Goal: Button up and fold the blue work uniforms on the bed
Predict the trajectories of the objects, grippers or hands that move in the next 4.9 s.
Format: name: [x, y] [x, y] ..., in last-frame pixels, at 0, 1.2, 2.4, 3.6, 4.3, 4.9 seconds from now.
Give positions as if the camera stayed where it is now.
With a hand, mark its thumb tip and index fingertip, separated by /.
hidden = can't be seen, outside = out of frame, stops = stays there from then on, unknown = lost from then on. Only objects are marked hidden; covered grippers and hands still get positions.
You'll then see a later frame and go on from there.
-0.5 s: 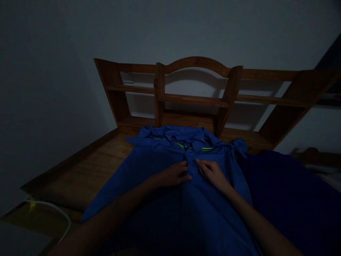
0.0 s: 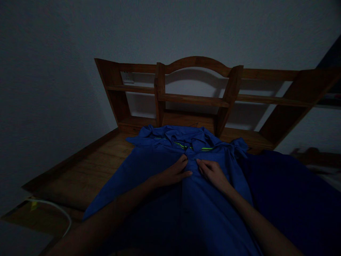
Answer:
blue work shirt with neon stripe: [178, 192] [179, 192] [178, 191] [184, 177] [179, 171] [182, 175]
left hand: [193, 174]/[191, 173] [193, 177]/[191, 174] [189, 166]/[188, 167] [145, 131]/[139, 126] [187, 160]/[184, 166] [191, 170]/[192, 165]
right hand: [199, 161]/[202, 173] [199, 161]/[202, 173] [208, 156]/[209, 165] [241, 141]/[242, 141] [196, 170]/[192, 172] [195, 167]/[193, 167]

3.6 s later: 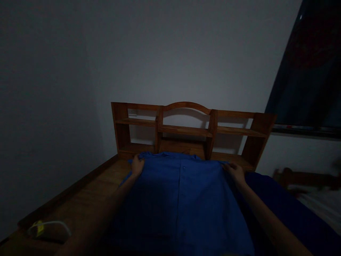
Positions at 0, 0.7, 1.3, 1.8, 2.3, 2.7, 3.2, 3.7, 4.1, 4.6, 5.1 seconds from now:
blue work shirt with neon stripe: [180, 202] [176, 195] [178, 199] stops
left hand: [146, 158]/[141, 154] [182, 184]/[180, 191] [186, 193]/[187, 189] [186, 191]/[188, 188] [183, 196]/[184, 193] [182, 192]/[183, 191] [185, 191]/[187, 190] [188, 188]/[186, 188] [189, 187]/[186, 187] [189, 187]/[185, 187] [187, 187]/[184, 185]
right hand: [224, 165]/[226, 165] [191, 193]/[187, 195] [190, 190]/[188, 191] [190, 192]/[188, 191] [188, 197]/[189, 194] [190, 192]/[187, 191] [190, 189]/[190, 189] [189, 193]/[190, 189] [189, 193]/[189, 190] [189, 189]/[189, 186] [189, 190]/[188, 186]

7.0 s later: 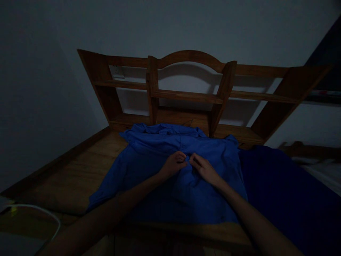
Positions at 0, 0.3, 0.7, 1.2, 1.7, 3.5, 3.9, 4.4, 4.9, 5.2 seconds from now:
left hand: [188, 165]/[186, 159] [190, 166]/[187, 159] [189, 165]/[187, 160] [189, 162]/[186, 162] [188, 162]/[187, 164] [185, 154]/[191, 148] [180, 152]/[183, 151] [190, 169]/[190, 165] [193, 172]/[192, 169] [191, 166]/[189, 164]
right hand: [192, 160]/[192, 164] [192, 161]/[192, 164] [192, 161]/[192, 163] [192, 160]/[192, 164] [193, 159]/[192, 165] [182, 173]/[182, 171] [190, 169]/[186, 167] [196, 162]/[192, 162] [194, 162]/[193, 162] [195, 157]/[194, 160]

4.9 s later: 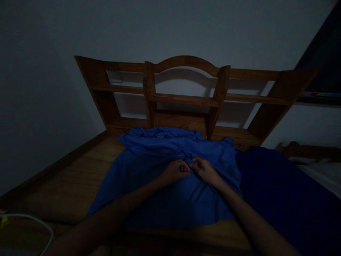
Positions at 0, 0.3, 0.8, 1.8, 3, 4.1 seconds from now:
left hand: [191, 175]/[190, 172] [189, 169]/[187, 167] [187, 167]/[185, 165] [189, 168]/[184, 166] [186, 166]/[186, 162] [186, 165]/[187, 165]

